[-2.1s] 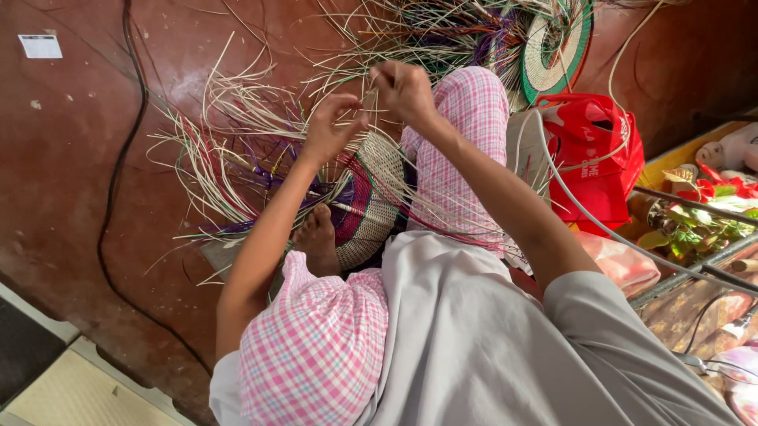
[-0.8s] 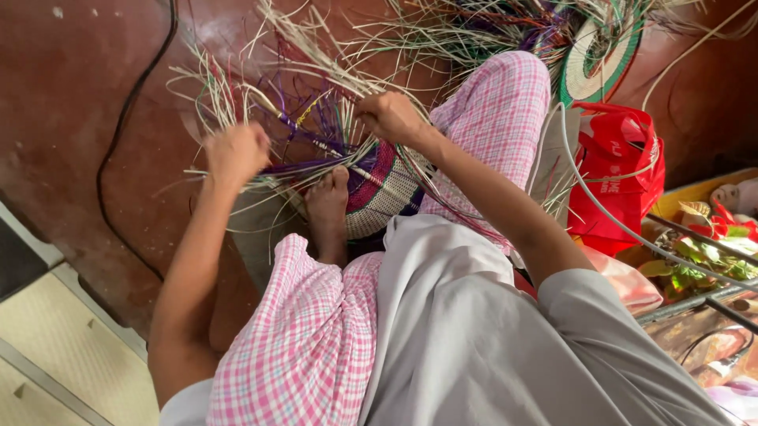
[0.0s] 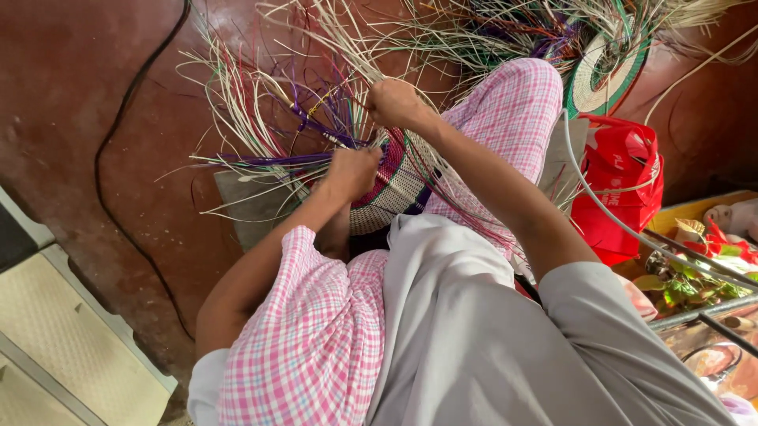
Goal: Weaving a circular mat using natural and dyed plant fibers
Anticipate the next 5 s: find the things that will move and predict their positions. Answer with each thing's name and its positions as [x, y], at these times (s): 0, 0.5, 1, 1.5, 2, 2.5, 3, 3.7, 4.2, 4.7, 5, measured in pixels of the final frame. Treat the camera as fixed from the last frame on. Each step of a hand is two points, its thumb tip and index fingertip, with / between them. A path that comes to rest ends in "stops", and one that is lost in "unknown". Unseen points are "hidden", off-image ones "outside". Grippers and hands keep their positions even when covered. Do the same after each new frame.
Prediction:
partly woven purple, red and cream fiber mat: [377, 168] [368, 166] [393, 92] [423, 49] [445, 34] [434, 117] [470, 179] [495, 217] [472, 206] [490, 230] [489, 230]
left hand: [362, 157]/[373, 155] [278, 260]/[267, 266] [223, 222]/[228, 214] [205, 114]/[215, 109] [302, 11]/[308, 5] [302, 111]/[320, 109] [370, 177]/[360, 181] [490, 114]/[503, 103] [445, 97]/[466, 67] [492, 140]/[503, 112] [495, 136]/[503, 108]
right hand: [374, 107]/[374, 110] [409, 94]/[398, 87] [486, 69]/[484, 56] [534, 74]/[543, 56] [593, 47]/[596, 24] [566, 59]/[560, 32] [605, 124]/[605, 103] outside [569, 193]/[576, 182] [518, 111]/[522, 98] [520, 107]/[532, 101]

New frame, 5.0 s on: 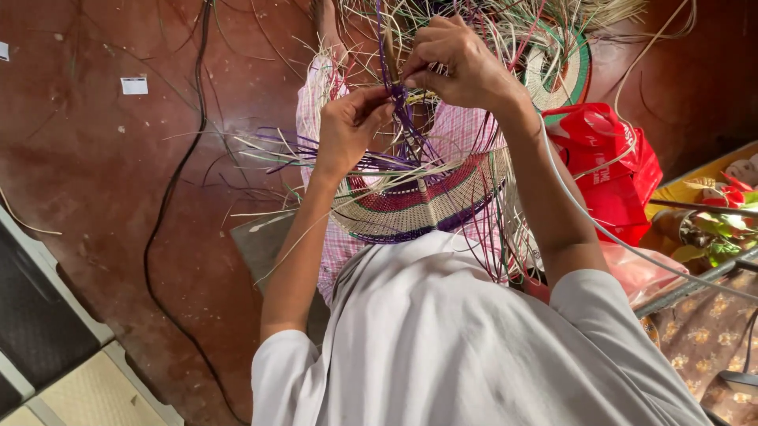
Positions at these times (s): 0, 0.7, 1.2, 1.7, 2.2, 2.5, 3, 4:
left hand: [394, 112]/[393, 92] [395, 110]/[392, 90] [396, 108]/[394, 92] [389, 116]/[389, 109] [382, 131]/[375, 130] [351, 117]/[353, 120] [347, 121]/[347, 125] [371, 109]/[374, 99]
right hand: [402, 86]/[409, 80] [399, 92]/[407, 83] [398, 91]/[399, 85] [410, 94]/[409, 98] [398, 112]/[390, 109] [396, 110]/[388, 108] [397, 108]/[389, 102] [397, 108]/[401, 104]

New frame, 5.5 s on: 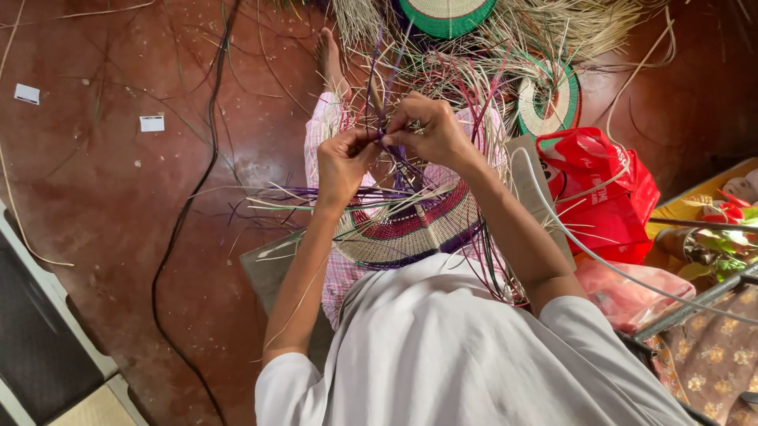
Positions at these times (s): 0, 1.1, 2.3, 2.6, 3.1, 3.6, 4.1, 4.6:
partly woven purple, red and cream fiber mat: [417, 211] [416, 211] [414, 213] [414, 215] [401, 220] [360, 218] [334, 222] [379, 214]
left hand: [381, 145]/[383, 133] [369, 141]/[368, 135] [373, 152]/[363, 153] [346, 148]/[348, 154] [335, 146]/[328, 161] [249, 137]/[243, 120] [292, 153]/[288, 142] [334, 140]/[331, 133]
right hand: [387, 139]/[393, 133] [395, 132]/[394, 116] [392, 128]/[385, 120] [393, 127]/[386, 123] [384, 132]/[377, 129] [330, 136]/[312, 115] [280, 155]/[287, 142] [342, 112]/[335, 104]

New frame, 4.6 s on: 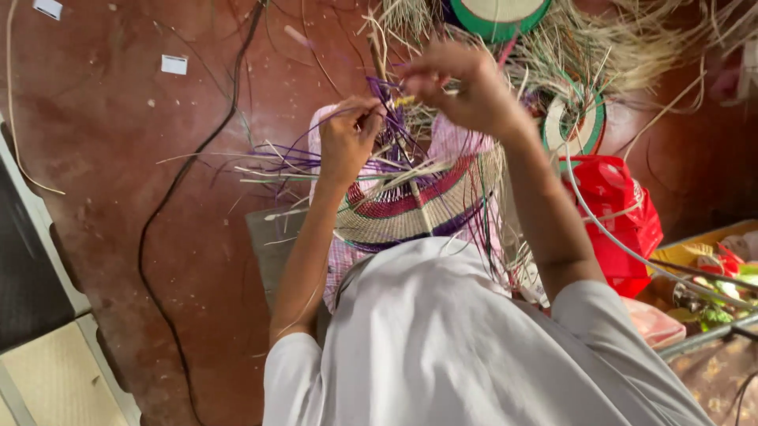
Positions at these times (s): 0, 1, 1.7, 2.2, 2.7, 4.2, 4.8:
partly woven purple, red and cream fiber mat: [415, 192] [419, 199] [418, 199] [413, 198] [415, 198] [412, 209] [412, 205]
left hand: [381, 110]/[380, 103] [394, 116]/[382, 116] [391, 128]/[396, 118] [394, 170]/[391, 167] [118, 209]/[119, 196] [380, 159]/[378, 164] [369, 116]/[350, 145]
right hand: [410, 77]/[401, 69] [446, 131]/[426, 118] [412, 118]/[410, 114] [413, 115]/[408, 91] [412, 123]/[410, 101] [412, 128]/[407, 105] [408, 137]/[406, 105]

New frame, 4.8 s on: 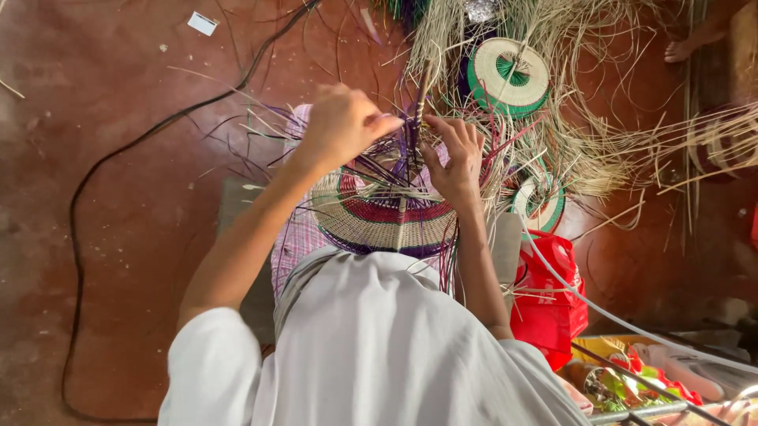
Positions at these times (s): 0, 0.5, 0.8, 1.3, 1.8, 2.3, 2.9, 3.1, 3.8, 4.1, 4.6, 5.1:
left hand: [394, 112]/[366, 134] [410, 139]/[407, 142] [337, 223]/[341, 214] [338, 94]/[337, 93] [392, 133]/[389, 131] [304, 201]/[296, 209] [389, 128]/[397, 120] [388, 126]/[394, 122] [393, 125]/[388, 129] [381, 124]/[379, 125] [381, 115]/[390, 108] [388, 122]/[392, 120]
right hand: [419, 144]/[425, 118] [421, 144]/[427, 119] [433, 144]/[437, 119] [419, 147]/[421, 122] [418, 150]/[421, 124] [434, 145]/[437, 122] [401, 147]/[422, 140] [403, 142]/[417, 144] [406, 146]/[414, 151] [438, 148]/[433, 153] [382, 263]/[367, 200] [422, 123]/[419, 108]

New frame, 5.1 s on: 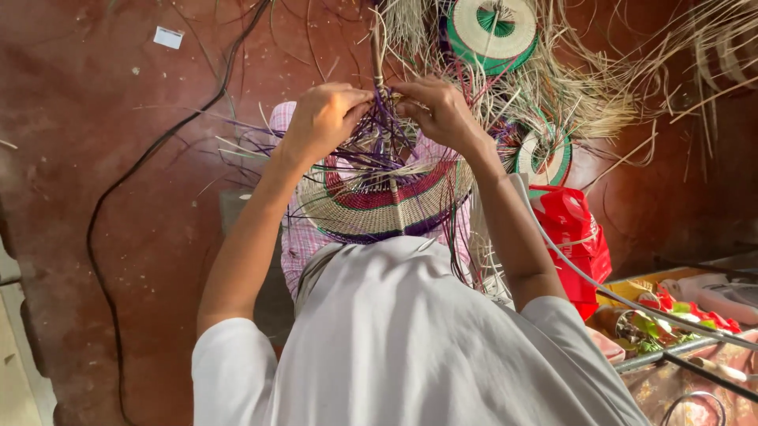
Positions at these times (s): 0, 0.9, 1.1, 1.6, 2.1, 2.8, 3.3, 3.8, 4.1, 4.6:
partly woven purple, red and cream fiber mat: [392, 186] [381, 174] [377, 175] [386, 184] stops
left hand: [365, 105]/[368, 103] [343, 86]/[345, 89] [332, 95]/[335, 98] [342, 94]/[353, 90] [339, 109]/[349, 106] [343, 122]/[365, 104] [356, 119]/[371, 97] stops
right hand: [400, 100]/[394, 84] [415, 88]/[415, 61] [438, 109]/[436, 98] [450, 104]/[445, 98] [401, 99]/[392, 87] [403, 105]/[397, 102] [386, 124]/[391, 115] [455, 141]/[449, 150] [540, 225]/[530, 226] [427, 131]/[416, 126]

